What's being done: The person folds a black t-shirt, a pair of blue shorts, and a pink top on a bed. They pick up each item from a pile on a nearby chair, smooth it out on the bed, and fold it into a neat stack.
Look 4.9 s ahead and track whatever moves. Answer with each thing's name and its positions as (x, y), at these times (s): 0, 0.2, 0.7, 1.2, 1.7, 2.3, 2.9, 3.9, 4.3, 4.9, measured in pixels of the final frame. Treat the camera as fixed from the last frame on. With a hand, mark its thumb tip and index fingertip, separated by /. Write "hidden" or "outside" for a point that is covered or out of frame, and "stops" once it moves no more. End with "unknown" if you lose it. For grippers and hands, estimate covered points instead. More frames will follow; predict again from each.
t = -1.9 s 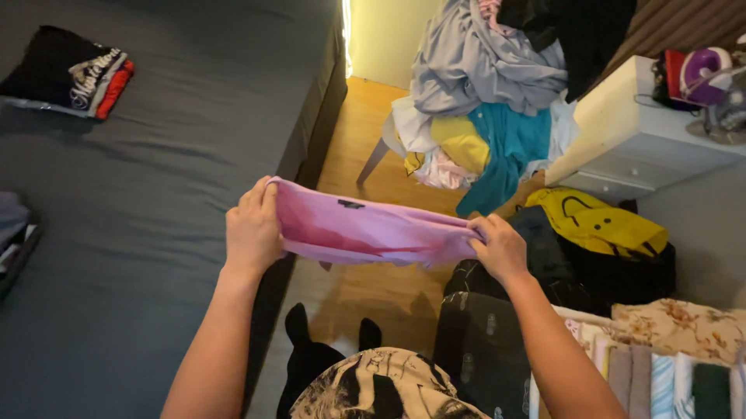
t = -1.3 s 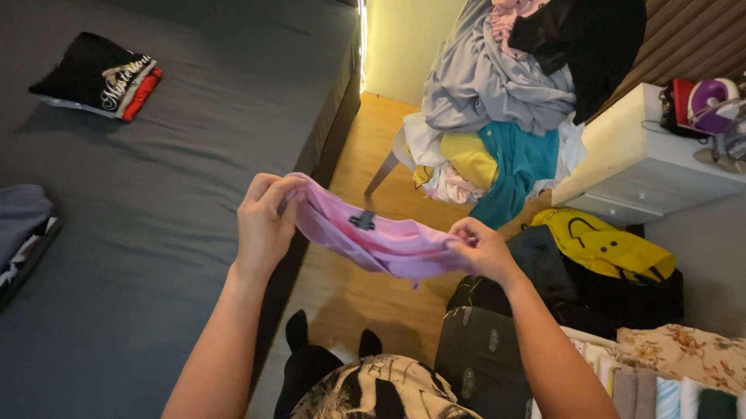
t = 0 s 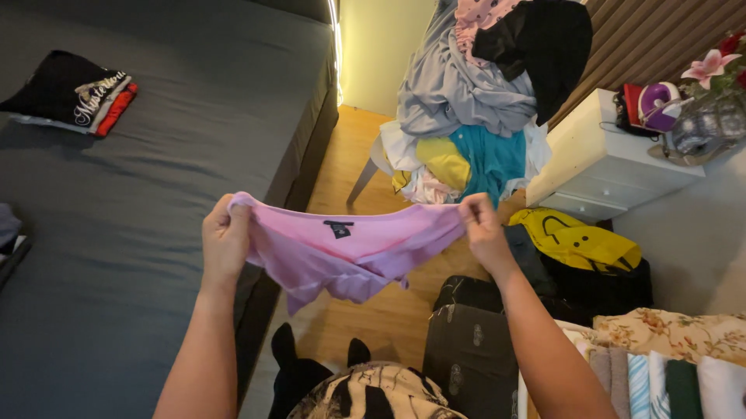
pink wrap top: (350, 254) (341, 262) (369, 253) (351, 260) (366, 253) (169, 223) (88, 213) (158, 248) (168, 249) (148, 225)
left hand: (248, 204)/(257, 223) (265, 213)/(263, 219) (272, 252)/(275, 238) (281, 237)/(275, 234) (271, 290)/(285, 277) (5, 264)/outside outside (127, 340)/(128, 359) (181, 344)/(175, 365) (147, 332)/(154, 337)
right hand: (463, 209)/(461, 211) (427, 236)/(439, 227) (456, 207)/(470, 219) (455, 240)/(443, 241) (444, 227)/(422, 207) (329, 94)/(284, 51) (172, 88)/(98, 61) (234, 194)/(242, 190) (260, 230)/(262, 220) (245, 188)/(252, 174)

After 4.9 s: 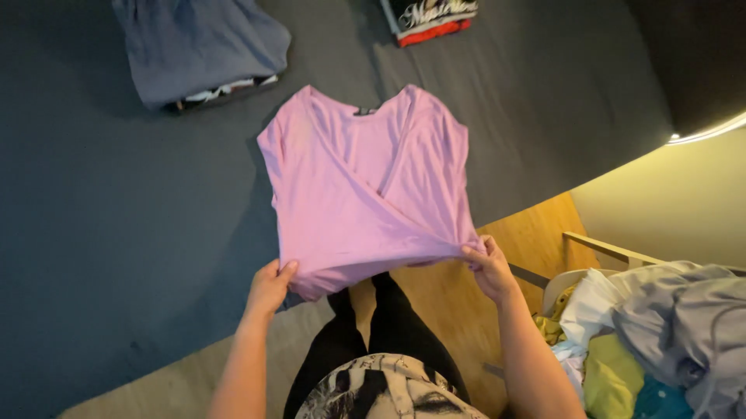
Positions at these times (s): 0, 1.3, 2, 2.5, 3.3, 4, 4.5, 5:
pink wrap top: (373, 198) (374, 242) (436, 56) (382, 174) (384, 191) (359, 204) (355, 184) (359, 177)
left hand: (296, 266)/(294, 267) (227, 263)/(237, 254) outside (278, 232)/(275, 234) (292, 262)/(281, 266) (282, 276)/(271, 286) (284, 275)/(275, 271) (286, 262)/(280, 234)
right hand: (459, 251)/(477, 245) (525, 254)/(529, 213) (603, 68)/(644, 19) (480, 246)/(481, 230) (471, 252)/(468, 237) (315, 171)/(300, 159) (259, 186)/(252, 146) (305, 169)/(305, 154)

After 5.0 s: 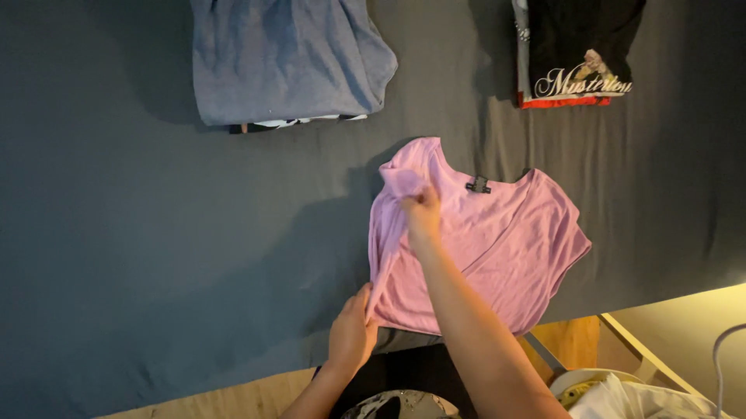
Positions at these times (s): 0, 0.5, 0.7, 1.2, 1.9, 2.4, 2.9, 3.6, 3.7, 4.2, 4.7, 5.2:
pink wrap top: (472, 244) (470, 249) (468, 250) (475, 243) (485, 245) (487, 246) (485, 246) (506, 260) (512, 261) (500, 263) (507, 268) (464, 281)
left hand: (370, 321)/(368, 287) (392, 324)/(396, 289) (398, 329)/(403, 292) (402, 329)/(420, 306) (423, 329)/(432, 317) (400, 302)/(390, 287) (390, 313)/(379, 310) (446, 333)/(450, 327) (479, 346)/(483, 340) (560, 372)/(573, 364) (568, 366)/(567, 361) (470, 367)/(465, 351)
right hand: (405, 205)/(409, 186) (467, 206)/(468, 201) (476, 209)/(482, 200) (384, 191)/(384, 176) (436, 187)/(440, 171) (419, 173)/(439, 161) (419, 158)/(423, 158) (580, 256)/(592, 252) (605, 266)/(619, 265) (589, 244)/(594, 243) (579, 246)/(581, 237) (507, 236)/(515, 215)

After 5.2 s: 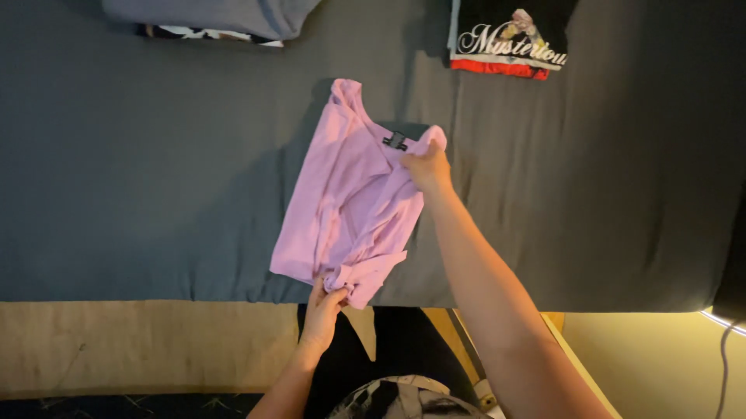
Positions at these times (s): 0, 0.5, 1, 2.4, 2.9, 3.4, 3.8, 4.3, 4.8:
pink wrap top: (356, 204) (352, 198) (357, 194) (348, 179) (367, 196) (374, 207) (371, 200) (371, 199) (383, 197)
left hand: (343, 293)/(345, 278) (341, 286)/(337, 267) (356, 285)/(346, 276) (362, 248)/(334, 219) (391, 286)/(389, 260) (415, 299)/(417, 273) (372, 288)/(373, 268) (368, 262)/(358, 255) (364, 250)/(357, 249)
right hand: (408, 161)/(426, 146) (376, 149)/(390, 142) (379, 167)/(380, 158) (386, 144)/(387, 136) (484, 175)/(472, 172) (493, 189)/(486, 179) (460, 160)/(453, 154) (448, 143)/(445, 141) (421, 186)/(417, 173)

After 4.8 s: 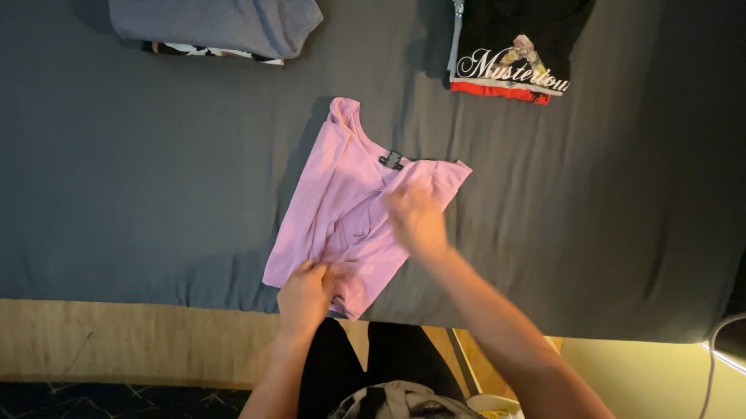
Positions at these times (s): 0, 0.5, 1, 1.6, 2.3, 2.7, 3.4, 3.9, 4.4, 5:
pink wrap top: (356, 221) (356, 219) (327, 213) (323, 215) (347, 210) (347, 206) (333, 199) stops
left hand: (335, 274)/(329, 272) (298, 264)/(296, 242) (267, 306)/(283, 315) (293, 290)/(300, 290) (343, 199)/(331, 195) (384, 173)/(378, 171) (309, 128)/(301, 127) (337, 143)/(342, 136) (315, 131)/(340, 121) (301, 120)/(312, 119)
right hand: (395, 212)/(390, 199) (350, 318)/(339, 295) (325, 319)/(322, 294) (323, 311)/(324, 307) (312, 291)/(311, 271) (317, 294)/(312, 282) (269, 236)/(289, 240) (274, 254)/(283, 260) (279, 226)/(306, 221) (276, 208)/(296, 191)

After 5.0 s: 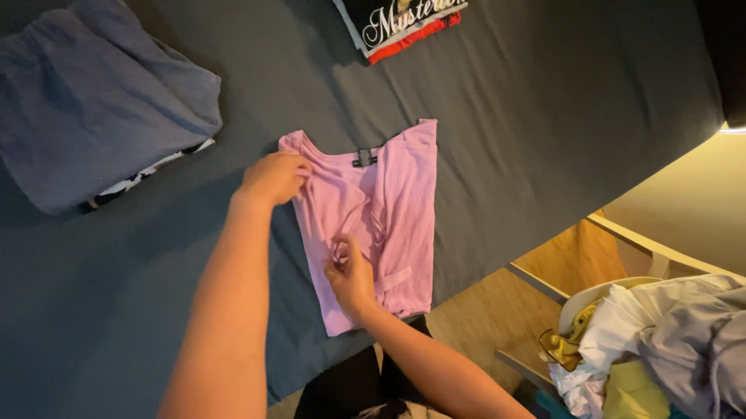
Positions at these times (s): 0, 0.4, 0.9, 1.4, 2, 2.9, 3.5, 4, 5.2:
pink wrap top: (371, 228) (375, 224) (375, 220) (367, 224) (358, 228) (350, 232) (367, 232) (361, 233) (356, 226)
left hand: (300, 180)/(307, 173) (327, 173)/(330, 161) (276, 180)/(270, 161) (319, 213)/(333, 188) (256, 195)/(249, 182) (240, 186)/(230, 171) (329, 177)/(328, 166) (331, 177)/(331, 166) (273, 145)/(268, 146)
right hand: (327, 266)/(335, 242) (315, 274)/(319, 244) (325, 286)/(296, 247) (316, 292)/(290, 278) (323, 309)/(313, 268) (320, 325)/(316, 317) (346, 326)/(339, 325) (355, 329)/(344, 321) (307, 293)/(302, 275)

